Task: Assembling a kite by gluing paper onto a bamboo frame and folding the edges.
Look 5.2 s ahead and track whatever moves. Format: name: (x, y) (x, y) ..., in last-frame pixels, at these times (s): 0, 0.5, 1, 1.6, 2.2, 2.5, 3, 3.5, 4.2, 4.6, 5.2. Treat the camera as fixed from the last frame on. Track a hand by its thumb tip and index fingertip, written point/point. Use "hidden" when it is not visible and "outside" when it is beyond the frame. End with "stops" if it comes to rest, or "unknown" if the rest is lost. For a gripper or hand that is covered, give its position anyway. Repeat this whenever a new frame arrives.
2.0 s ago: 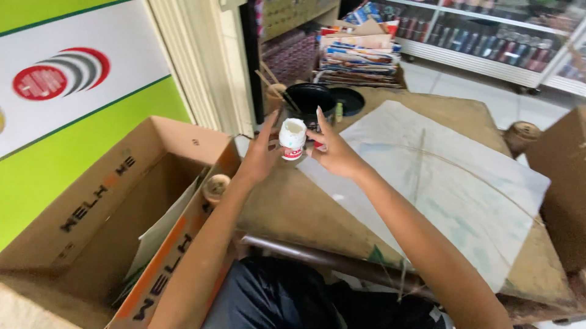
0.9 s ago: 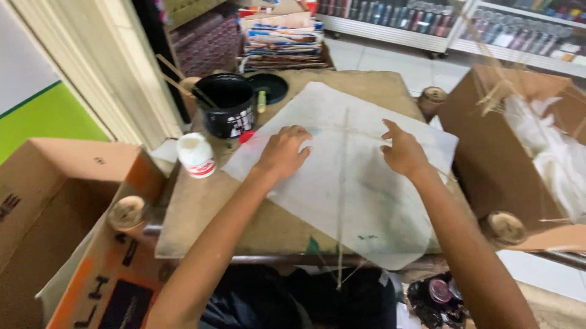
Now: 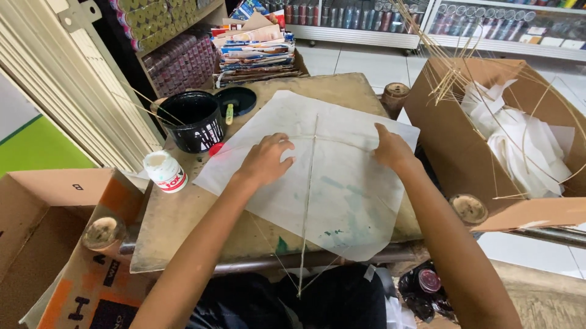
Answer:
bamboo kite frame: (312, 160) (317, 158) (325, 146) (399, 105) (318, 95) (259, 93) (252, 86) (238, 86) (202, 71) (225, 49) (307, 68)
left hand: (290, 159)/(292, 150) (288, 165)/(293, 155) (305, 185)/(307, 173) (321, 184)/(322, 152) (224, 71)/(245, 85) (238, 77)/(250, 91) (219, 70)/(236, 87) (194, 76)/(213, 90) (144, 77)/(168, 77) (121, 82)/(126, 64) (199, 97)/(173, 82)
right hand: (378, 153)/(378, 128) (383, 161)/(388, 134) (382, 166)/(385, 131) (386, 107)/(389, 91) (350, 96)/(384, 57) (273, 118)/(294, 95) (264, 90)/(294, 82) (227, 106)/(254, 93) (207, 102)/(228, 91) (221, 93)/(238, 75) (323, 113)/(326, 85)

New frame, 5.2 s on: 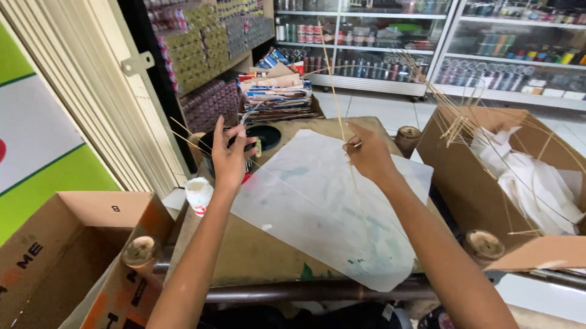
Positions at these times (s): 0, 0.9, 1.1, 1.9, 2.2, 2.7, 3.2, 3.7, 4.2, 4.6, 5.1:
bamboo kite frame: (338, 111) (335, 173) (338, 175) (341, 176) (341, 176) (338, 180) stops
left hand: (241, 132)/(219, 119) (250, 179)/(253, 178) (253, 180)/(256, 177) (254, 183)/(259, 181) (253, 183)/(258, 180) (252, 186)/(258, 184) (253, 188)/(259, 185) (251, 189)/(257, 186) (251, 191)/(257, 188) stops
right hand: (345, 149)/(348, 125) (349, 193)/(344, 184) (350, 197)/(345, 186) (358, 199)/(352, 190) (359, 197)/(353, 188) (355, 202)/(352, 192) stops

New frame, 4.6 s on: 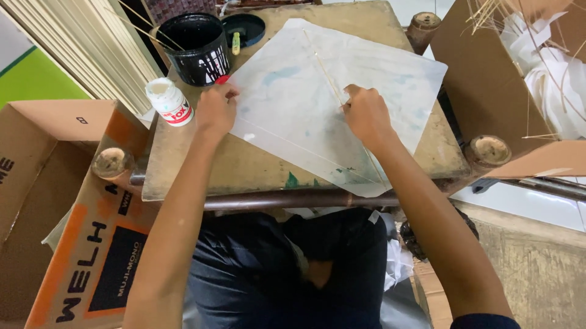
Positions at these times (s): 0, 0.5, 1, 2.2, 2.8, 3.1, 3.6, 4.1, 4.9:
bamboo kite frame: (329, 80) (329, 80) (330, 83) (328, 80) (329, 83) (330, 85) (332, 90) (326, 84) (325, 92)
left hand: (232, 100)/(238, 96) (233, 102)/(239, 98) (231, 102)/(240, 98) (281, 93)/(287, 83) (327, 96)/(335, 84) (332, 98)/(338, 83) (316, 95)/(322, 73) (278, 73)/(283, 66) (287, 43)/(293, 39)
right hand: (350, 109)/(348, 94) (350, 111)/(347, 97) (348, 107)/(342, 87) (347, 108)/(336, 94) (343, 112)/(338, 99) (348, 121)/(342, 104) (355, 128)/(353, 104) (337, 92)/(335, 68) (337, 43)/(336, 26)

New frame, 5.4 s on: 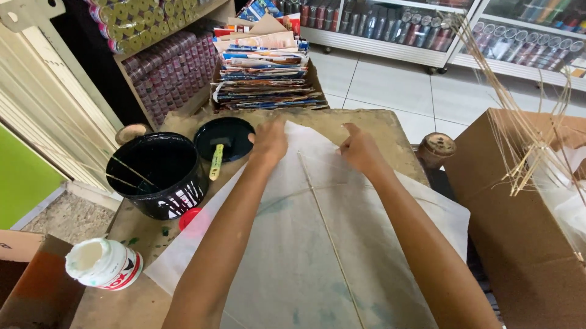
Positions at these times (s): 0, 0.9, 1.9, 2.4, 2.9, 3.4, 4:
bamboo kite frame: (321, 218) (321, 218) (321, 218) (321, 218) (318, 207) (319, 211) (328, 233)
white kite paper sheet: (320, 233) (320, 232) (318, 237) (320, 261) (324, 263) (326, 274) (340, 310)
left hand: (282, 135)/(283, 128) (281, 123)/(284, 113) (276, 128)/(276, 102) (311, 184)/(315, 159) (349, 271)/(343, 240) (354, 303)/(357, 284) (364, 317)/(357, 288)
right hand: (342, 151)/(343, 127) (343, 140)/(345, 115) (338, 141)/(336, 120) (348, 214)/(344, 190) (368, 328)/(354, 295) outside/(365, 321) outside

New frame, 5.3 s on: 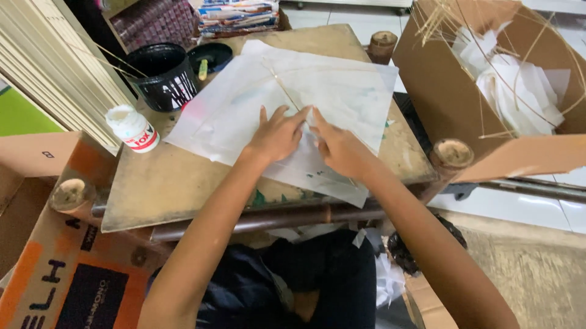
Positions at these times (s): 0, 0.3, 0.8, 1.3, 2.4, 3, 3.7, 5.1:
left hand: (298, 130)/(307, 110) (293, 126)/(307, 105) (285, 109)/(286, 77) (279, 87)/(280, 64) (252, 70)/(261, 41) (257, 77)/(265, 53) (256, 68)/(257, 42) (255, 67)/(255, 43)
right hand: (319, 143)/(312, 109) (317, 140)/(309, 107) (303, 119)/(292, 85) (301, 112)/(288, 82) (274, 87)/(268, 60) (278, 82)/(272, 57) (271, 80)/(266, 55) (269, 69)/(266, 48)

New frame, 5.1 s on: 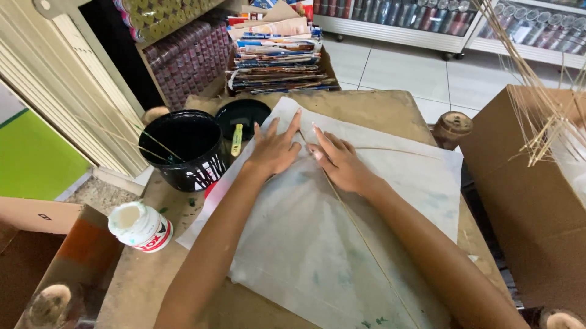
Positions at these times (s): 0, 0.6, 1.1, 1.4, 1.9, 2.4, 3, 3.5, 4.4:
bamboo kite frame: (325, 174) (333, 184) (333, 184) (333, 184) (333, 184) (333, 184) (333, 184) (333, 184) (325, 187)
white kite paper sheet: (331, 206) (339, 217) (341, 221) (338, 233) (336, 236) (336, 247) (334, 242) (334, 237) (328, 221)
left hand: (297, 144)/(300, 114) (265, 161)/(272, 138) (212, 228)/(227, 203) (192, 250)/(204, 216) (191, 246)/(199, 215) (191, 232)/(193, 200) (181, 242)/(182, 209) (225, 218)/(231, 195) (286, 164)/(283, 163)
right hand: (315, 153)/(314, 125) (326, 182)/(323, 144) (264, 280)/(250, 237) (261, 288)/(229, 256) (262, 277)/(217, 262) (262, 284)/(220, 269) (251, 305)/(218, 286) (342, 236)/(335, 207) (386, 157)/(381, 134)

